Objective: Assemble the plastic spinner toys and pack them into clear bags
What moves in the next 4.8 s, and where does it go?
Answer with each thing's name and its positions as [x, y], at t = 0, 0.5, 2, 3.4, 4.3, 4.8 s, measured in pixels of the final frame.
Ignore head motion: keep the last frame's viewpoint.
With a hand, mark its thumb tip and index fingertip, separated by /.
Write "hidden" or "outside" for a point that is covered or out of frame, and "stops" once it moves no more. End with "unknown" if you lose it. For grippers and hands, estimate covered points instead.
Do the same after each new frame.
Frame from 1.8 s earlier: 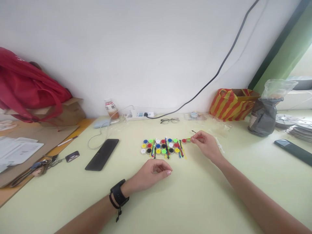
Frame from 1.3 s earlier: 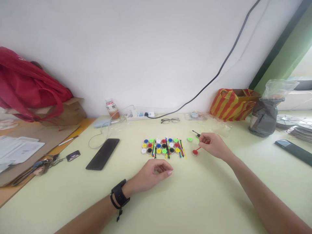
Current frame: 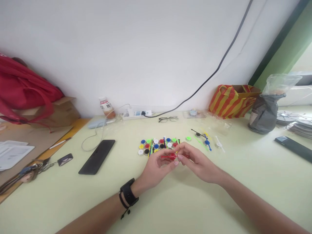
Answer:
red spinner disc: [172, 157] [170, 161] [170, 165] [171, 159] stops
red spinner arrow: [169, 157] [167, 161] [170, 165] [171, 160] [171, 160] [173, 164]
left hand: [179, 163]/[179, 154] [176, 166]/[179, 158] [171, 168]/[174, 165] [171, 161]/[171, 158] stops
right hand: [179, 155]/[175, 155] [177, 162]/[176, 165] [176, 165]/[175, 162] [177, 159]/[181, 163] [181, 157]/[191, 171] [183, 150]/[184, 154]

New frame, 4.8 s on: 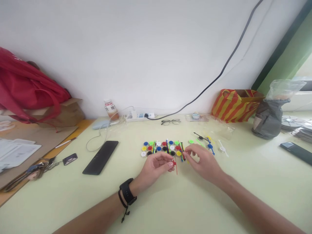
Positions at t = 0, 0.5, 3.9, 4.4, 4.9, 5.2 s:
red spinner disc: [174, 163] [174, 166] hidden [206, 147] stops
red spinner arrow: [176, 166] [175, 167] hidden [207, 145] stops
green spinner disc: [191, 142] [191, 142] [198, 147] [180, 163] [173, 161] [171, 158]
green spinner arrow: hidden hidden [201, 148] [179, 163] [178, 154] [178, 158]
right hand: [186, 153]/[187, 157] [205, 146]/[204, 150] [193, 148]/[192, 145] [179, 168]/[175, 160] [186, 156]/[179, 156] [185, 155]/[183, 161]

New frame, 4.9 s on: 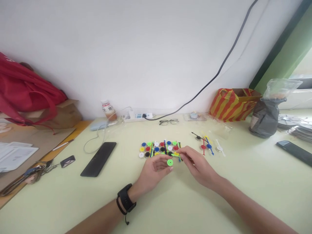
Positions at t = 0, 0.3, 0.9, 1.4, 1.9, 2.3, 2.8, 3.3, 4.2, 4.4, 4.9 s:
red spinner arrow: [204, 146] [204, 146] [204, 146] [204, 146] [204, 146] [204, 146] [204, 146] [204, 146] [204, 146] [202, 155] [204, 157]
green spinner disc: [170, 162] [168, 160] [170, 163] [171, 164] [171, 167] [174, 165] [173, 164] [173, 165] [174, 177] [175, 183] [172, 187]
green spinner arrow: [175, 155] [176, 159] [168, 165] [173, 164] [172, 167] [172, 171] [175, 169] [175, 170] [174, 178] [178, 185] [174, 187]
black spinner: [198, 138] [198, 138] [198, 138] [198, 138] [198, 138] [198, 138] [198, 138] [198, 138] [199, 142] [199, 143] [199, 148]
yellow spinner: [206, 138] [206, 138] [206, 138] [206, 138] [206, 138] [206, 138] [206, 138] [206, 138] [204, 144] [204, 145] [204, 146]
left hand: [175, 167]/[173, 160] [173, 165]/[170, 158] [175, 169]/[174, 161] [173, 168]/[175, 162] [173, 170]/[173, 168] [173, 168]/[174, 164] [173, 170]/[170, 163] [173, 170]/[171, 164] [179, 183]/[177, 177] [180, 191]/[181, 184] [181, 194]/[179, 190]
right hand: [183, 156]/[177, 157] [182, 156]/[180, 162] [178, 164]/[171, 159] [177, 166]/[175, 163] [177, 166]/[177, 163] [180, 158]/[179, 152] [183, 159]/[177, 144] [176, 165]/[181, 169] [200, 145]/[199, 145] [198, 145]/[197, 143] [206, 153]/[202, 143]

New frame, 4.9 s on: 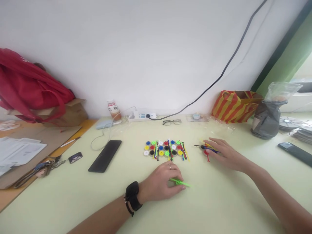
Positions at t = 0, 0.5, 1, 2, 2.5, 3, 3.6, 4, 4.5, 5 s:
red spinner disc: [206, 152] hidden hidden [184, 173] stops
red spinner arrow: [207, 155] hidden hidden [185, 172] stops
green spinner disc: [177, 183] [175, 184] [177, 185] [173, 174] [171, 173] stops
green spinner arrow: [179, 183] [178, 185] [182, 186] [173, 174] [171, 174] stops
black spinner: [202, 148] [204, 156] [195, 192] hidden hidden [177, 176] stops
blue spinner: [214, 151] hidden hidden [198, 178] stops
yellow spinner: [207, 146] [200, 149] [188, 180] [180, 170] [179, 169] stops
white spinner: hidden hidden [197, 170] [185, 167] [188, 168] [186, 167] stops
clear plastic bag: [220, 131] [220, 131] [220, 131] [220, 131] [220, 131] [219, 130] [183, 122] [175, 115] [177, 126] [174, 133]
left hand: [185, 190]/[183, 186] [184, 190]/[180, 189] [191, 227]/[192, 166] [182, 177]/[185, 170] [191, 170]/[193, 170] [187, 135]/[187, 135] [175, 133]/[170, 134] [168, 129]/[162, 128] [167, 131]/[163, 133] [168, 134]/[173, 131]
right hand: [209, 152]/[204, 143] [210, 163]/[202, 154] [204, 195]/[188, 186] [193, 181]/[185, 167] [215, 133]/[216, 130] [224, 133]/[223, 134] [191, 121]/[188, 112] [174, 135]/[171, 131] [189, 109]/[193, 109] [179, 123]/[178, 119]

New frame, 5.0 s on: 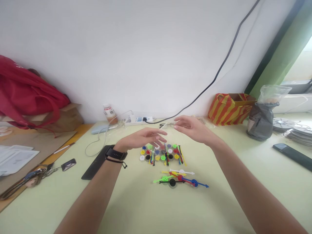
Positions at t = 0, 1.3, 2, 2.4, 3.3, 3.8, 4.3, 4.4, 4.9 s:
clear plastic bag: [168, 138] [166, 137] [167, 135] [171, 137] [180, 142] [182, 137] [184, 134] [181, 134] [170, 138]
left hand: [162, 139]/[169, 136] [167, 138]/[175, 128] [154, 131]/[157, 126] [157, 130]/[158, 126] [160, 132]/[160, 127] [163, 146]/[162, 148] [163, 129]/[162, 114] [170, 142]/[170, 113] [171, 146]/[179, 125]
right hand: [174, 128]/[173, 123] [177, 142]/[166, 138] [188, 136]/[170, 125] [189, 145]/[170, 136] [199, 149]/[166, 137] [201, 140]/[170, 126] [194, 115]/[169, 125] [192, 111]/[166, 127] [176, 118]/[164, 135]

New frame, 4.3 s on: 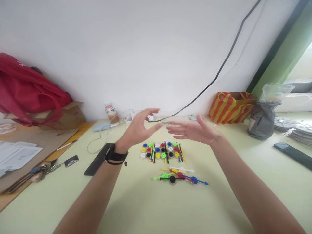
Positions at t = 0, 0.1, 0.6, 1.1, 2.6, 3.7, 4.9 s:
white spinner: [181, 169] [181, 169] [181, 169] [181, 169] [175, 126] [167, 134] [150, 145]
clear plastic bag: [184, 131] [181, 131] [172, 135] [158, 136] [160, 136] [159, 137] [158, 139]
left hand: [163, 127]/[163, 112] [171, 139]/[171, 111] [171, 144]/[179, 124] [163, 143]/[163, 127] [165, 145]/[166, 125] [163, 145]/[170, 130] [159, 142]/[167, 133]
right hand: [195, 113]/[169, 123] [193, 109]/[167, 125] [177, 116]/[165, 133] [179, 159]/[175, 158] [181, 123]/[181, 123] [178, 127]/[177, 128] [167, 171]/[164, 170]

